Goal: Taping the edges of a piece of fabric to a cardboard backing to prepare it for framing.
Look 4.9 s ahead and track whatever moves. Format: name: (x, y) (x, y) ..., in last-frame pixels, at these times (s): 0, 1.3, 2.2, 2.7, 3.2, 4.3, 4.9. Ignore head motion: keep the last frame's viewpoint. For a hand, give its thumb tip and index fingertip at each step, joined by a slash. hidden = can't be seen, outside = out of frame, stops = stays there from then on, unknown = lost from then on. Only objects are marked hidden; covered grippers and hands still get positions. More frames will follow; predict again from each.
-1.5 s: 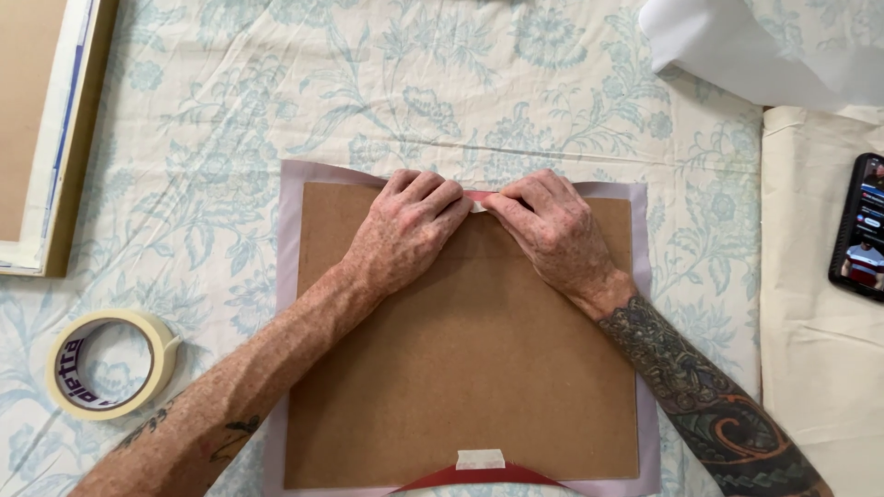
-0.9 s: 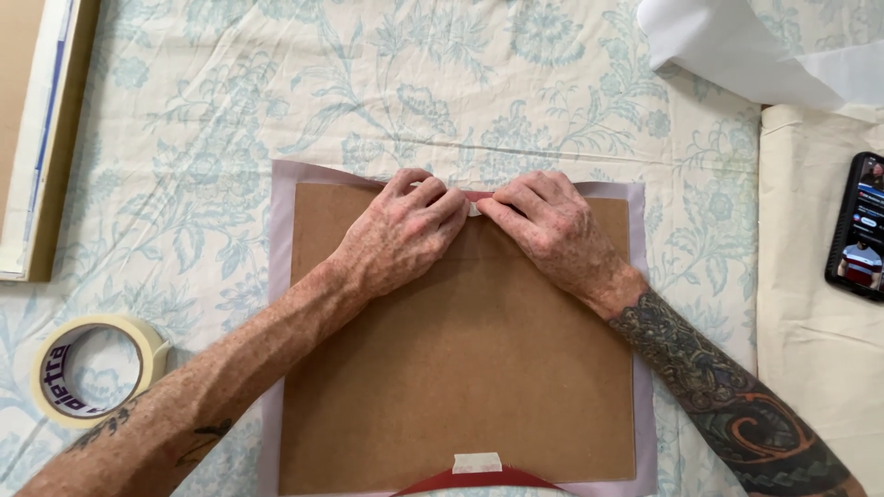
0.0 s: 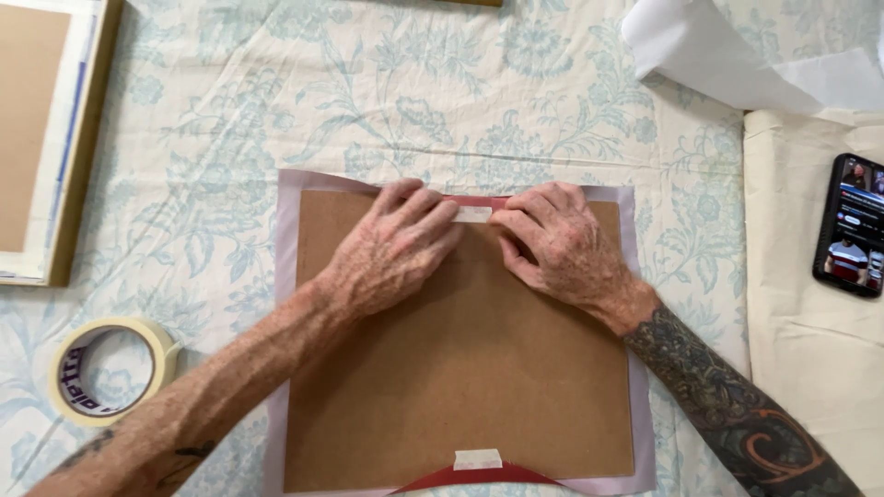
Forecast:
brown cardboard backing: (460, 341) (460, 341) (460, 341) (467, 342) (470, 333) (485, 325) (471, 302)
red satin fabric with lilac reverse: (460, 338) (465, 331) (466, 328) (467, 331) (469, 324) (485, 322) (470, 297)
left hand: (447, 236)/(450, 233) outside (479, 493)/(474, 496) outside outside/(476, 495) outside/(486, 478) (348, 418)/(344, 330)
right hand: (501, 237)/(493, 219) (491, 215)/(481, 198) (476, 193)/(474, 203) (476, 200)/(468, 203) (473, 195)/(473, 203) (504, 171)/(495, 178) (626, 217)/(614, 210)

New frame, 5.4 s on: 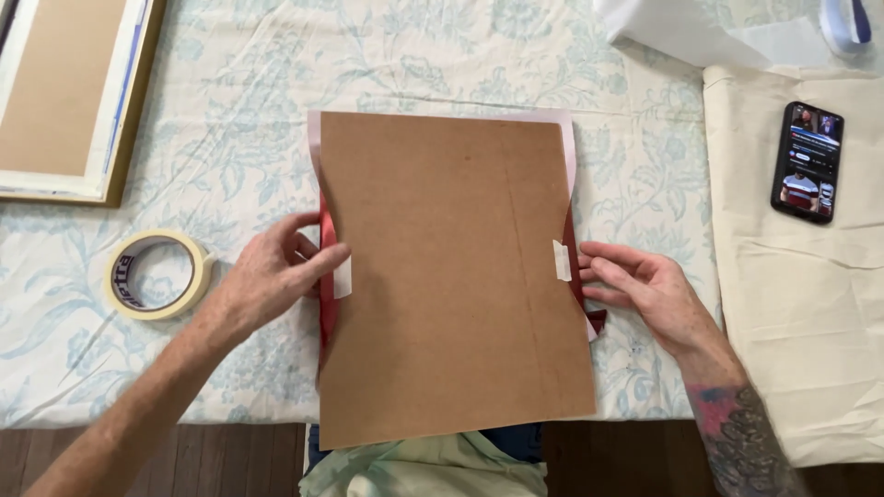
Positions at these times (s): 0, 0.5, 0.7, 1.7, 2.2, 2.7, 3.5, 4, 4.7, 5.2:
brown cardboard backing: (452, 273) (449, 270) (453, 271) (449, 262) (455, 252) (455, 252) (449, 237) stops
left hand: (348, 249)/(322, 224) (339, 168)/(305, 160) (332, 131)/(320, 129) (333, 423)/(319, 368) (311, 386)/(312, 354) (304, 359)/(310, 340) (307, 219)/(286, 193) (331, 101)/(328, 86) (342, 89)/(339, 86) (366, 97)/(366, 96)
right hand: (593, 265)/(581, 248) (582, 196)/(588, 185) (551, 144)/(567, 137) (580, 339)/(585, 338) (602, 326)/(602, 332) (600, 339)/(595, 310) (618, 252)/(620, 240) (579, 129)/(579, 128) (566, 108)/(573, 110) (544, 109)/(545, 109)

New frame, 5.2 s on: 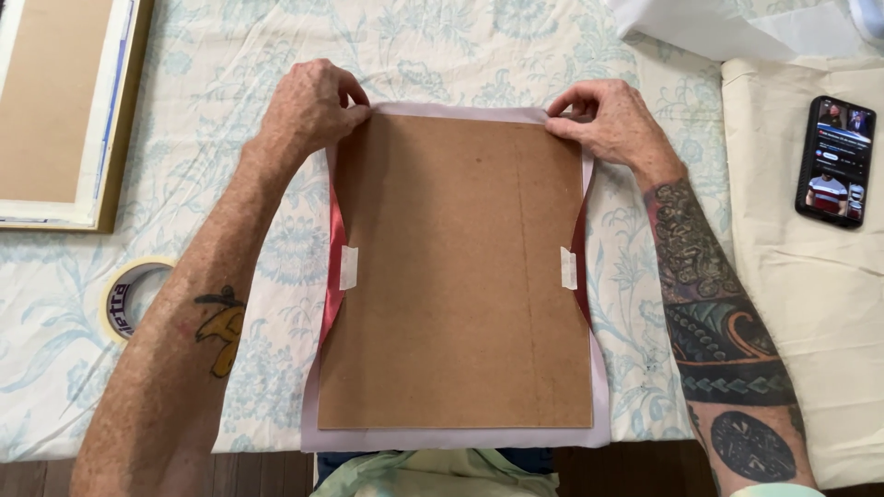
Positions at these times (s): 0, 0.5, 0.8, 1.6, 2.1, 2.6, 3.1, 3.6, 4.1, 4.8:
red satin fabric with lilac reverse: (459, 269) (456, 271) (457, 271) (454, 271) (452, 246) stops
left hand: (365, 110)/(364, 109) (376, 112)/(381, 109) (396, 119)/(397, 116) (401, 105)/(411, 107) (394, 84)/(408, 89) unknown
right hand: (552, 119)/(553, 118) (520, 114)/(516, 108) (498, 121)/(499, 120) (497, 112)/(502, 116) (495, 87)/(497, 90) (538, 96)/(530, 85) (573, 292)/(587, 249) (546, 300)/(550, 261) (392, 274)/(361, 249) (581, 229)/(575, 222)

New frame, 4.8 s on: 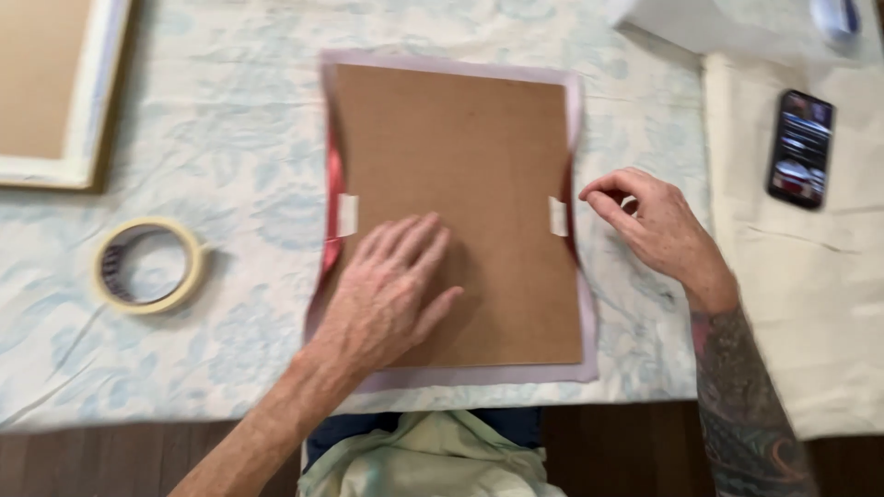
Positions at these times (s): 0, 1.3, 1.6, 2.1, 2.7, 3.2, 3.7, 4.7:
roll of masking tape: (148, 265) (148, 265) (147, 269) (174, 298) (218, 317) (192, 334) (141, 326) (162, 293)
strip of masking tape: hidden hidden hidden hidden (275, 288) (252, 302) (288, 368) (468, 429)
left hand: (459, 291)/(448, 233) (207, 338)/(170, 303) (192, 304)/(181, 266) (220, 318)/(217, 259) (269, 292)/(266, 300) (238, 297)/(254, 309) (193, 281)/(196, 291) (453, 438)/(462, 431)
right hand: (582, 198)/(575, 193) (406, 368)/(397, 335) (219, 279)/(186, 229) (248, 284)/(227, 258) (274, 298)/(272, 271) (254, 301)/(252, 293) (293, 379)/(292, 359) (486, 436)/(481, 429)

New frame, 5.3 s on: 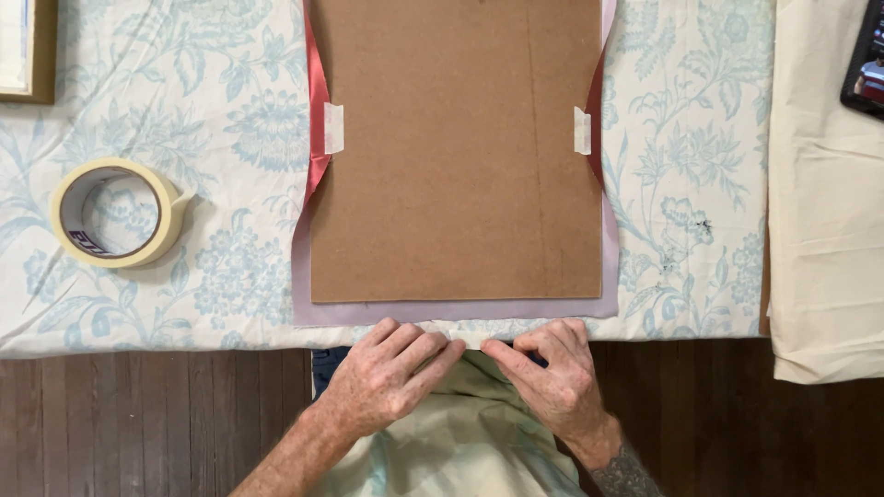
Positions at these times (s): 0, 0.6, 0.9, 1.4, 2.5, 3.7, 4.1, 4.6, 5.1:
strip of masking tape: (472, 342) (468, 333) (468, 331) (467, 326) (466, 325) (480, 325) (480, 325) (485, 327) (482, 321)
left hand: (447, 347)/(456, 340) (431, 307)/(433, 313) (446, 305)/(434, 314) (435, 306)/(434, 314) (432, 307)/(431, 319) (446, 326)/(460, 310) (447, 329)/(460, 313) (464, 331)/(461, 314) (465, 317)/(462, 314)
right hand: (498, 342)/(487, 338) (499, 340)/(487, 335) (497, 335)/(486, 331) (499, 328)/(486, 324) (498, 325)/(487, 321) (506, 328)/(498, 322) (504, 335)/(487, 318) (493, 332)/(498, 313) (493, 321)/(499, 314)

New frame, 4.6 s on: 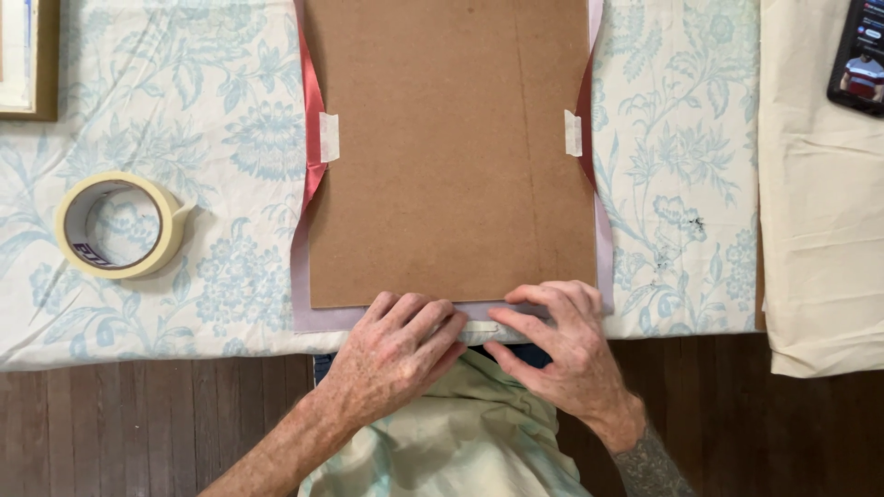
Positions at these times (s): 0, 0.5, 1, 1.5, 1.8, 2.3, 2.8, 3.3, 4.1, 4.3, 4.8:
strip of masking tape: (481, 329) (477, 322) (476, 300) (475, 285) (471, 280) stops
left hand: (460, 333)/(456, 317) (460, 320)/(457, 316) (461, 303)/(449, 303) (454, 287)/(445, 282) (456, 283)/(446, 278) (457, 277)/(446, 275) (459, 274)/(441, 274) (465, 272)/(446, 271) (457, 276)/(452, 260) (454, 270)/(451, 248) (443, 272)/(427, 256)
right hand: (489, 334)/(492, 315) (488, 322)/(494, 316) (487, 306)/(488, 298) (479, 296)/(491, 287) (482, 287)/(496, 280) (477, 284)/(492, 278) (481, 280)/(498, 275) (482, 281)/(498, 274) (481, 279)/(502, 272) (482, 276)/(502, 263) (492, 269)/(503, 257)

